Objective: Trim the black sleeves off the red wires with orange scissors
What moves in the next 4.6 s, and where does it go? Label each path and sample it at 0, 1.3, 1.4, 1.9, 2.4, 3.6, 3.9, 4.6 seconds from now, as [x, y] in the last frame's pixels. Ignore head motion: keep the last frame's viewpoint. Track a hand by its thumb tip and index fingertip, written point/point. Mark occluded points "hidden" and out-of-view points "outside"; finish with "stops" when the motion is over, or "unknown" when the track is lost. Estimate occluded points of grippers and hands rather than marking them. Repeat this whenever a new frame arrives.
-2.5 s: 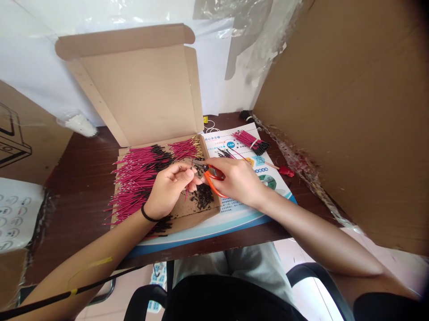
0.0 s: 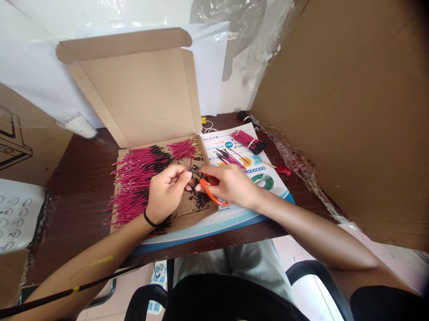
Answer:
left hand: [190, 173]/[189, 176] [190, 171]/[187, 177] [191, 170]/[189, 177] [188, 169]/[191, 179] [188, 173]/[191, 178] [186, 175]/[189, 187] [186, 177]/[188, 180] [189, 174]/[190, 184]
right hand: [196, 187]/[202, 183] [196, 185]/[200, 179] [196, 186]/[199, 179] [198, 183]/[199, 179] [197, 185]/[200, 180] [200, 184]/[201, 178] [199, 185]/[200, 178] [203, 180]/[201, 175]

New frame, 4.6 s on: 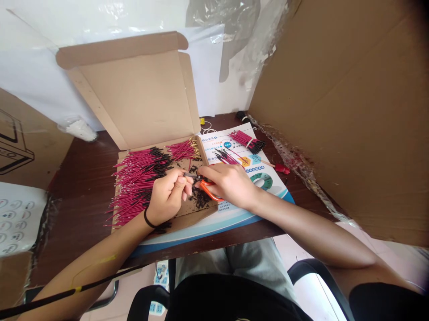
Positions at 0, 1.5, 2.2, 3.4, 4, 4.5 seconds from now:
orange scissors: [202, 185] [204, 182] [206, 178] [218, 155] [210, 172] [207, 177]
red wire with black sleeve: [185, 176] [188, 174] [188, 173] [201, 189] [192, 175] [189, 172]
left hand: [188, 175]/[189, 184] [192, 174]/[190, 182] [190, 174]/[193, 185] [200, 186]/[202, 197] [195, 177]/[198, 185] [188, 173]/[195, 178]
right hand: [202, 181]/[200, 176] [203, 179]/[200, 172] [206, 173]/[200, 166] [217, 154]/[216, 147] [207, 171]/[198, 161] [198, 181]/[196, 171]

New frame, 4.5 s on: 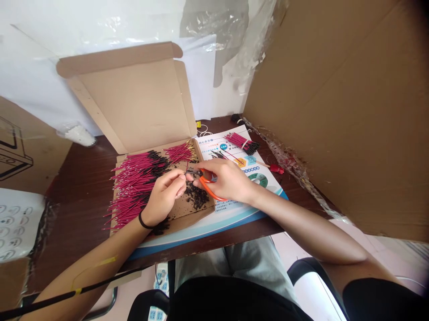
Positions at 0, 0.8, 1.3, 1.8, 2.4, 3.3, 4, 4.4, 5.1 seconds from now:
right hand: [195, 182]/[192, 173] [194, 183]/[192, 176] [194, 184]/[194, 176] [196, 183]/[186, 166] [196, 180]/[191, 168] [197, 180]/[194, 168] [197, 177]/[193, 167] [197, 178]/[191, 166] [199, 173]/[193, 165]

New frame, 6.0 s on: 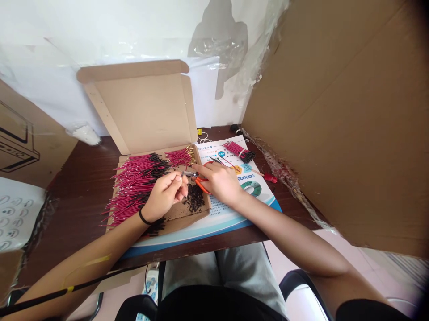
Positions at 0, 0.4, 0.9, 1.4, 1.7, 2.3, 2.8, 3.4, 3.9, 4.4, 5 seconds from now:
orange scissors: [198, 180] [200, 179] [199, 185] [213, 163] [200, 182] [205, 180] [205, 181] [204, 183] stops
red wire with black sleeve: [182, 176] [186, 179] [187, 183] [190, 185] [183, 176] [186, 184] stops
left hand: [186, 176]/[186, 185] [191, 181]/[189, 190] [192, 187]/[188, 197] [192, 186]/[191, 198] [185, 177]/[186, 182] [185, 183]/[192, 183] stops
right hand: [200, 176]/[193, 167] [195, 177]/[189, 164] [193, 184]/[184, 173] [212, 160]/[203, 151] [196, 179]/[188, 170] [205, 175]/[193, 171] [206, 175]/[192, 171] [207, 178]/[194, 172] [205, 182]/[196, 174] [203, 181]/[194, 172] [198, 189]/[198, 175]

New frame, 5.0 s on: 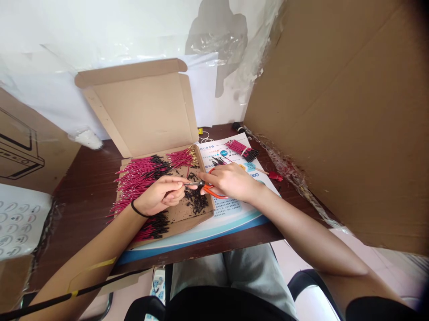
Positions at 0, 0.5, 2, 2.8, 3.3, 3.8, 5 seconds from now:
left hand: [186, 184]/[196, 186] [186, 183]/[195, 186] [189, 182]/[190, 182] [187, 181]/[190, 184] [187, 181]/[190, 184] [188, 181]/[191, 185] [186, 180]/[188, 180]
right hand: [201, 190]/[200, 175] [201, 189]/[200, 175] [206, 177]/[201, 170] [205, 179]/[204, 173] [207, 179]/[205, 174] [211, 178]/[211, 176] [206, 184]/[208, 176]

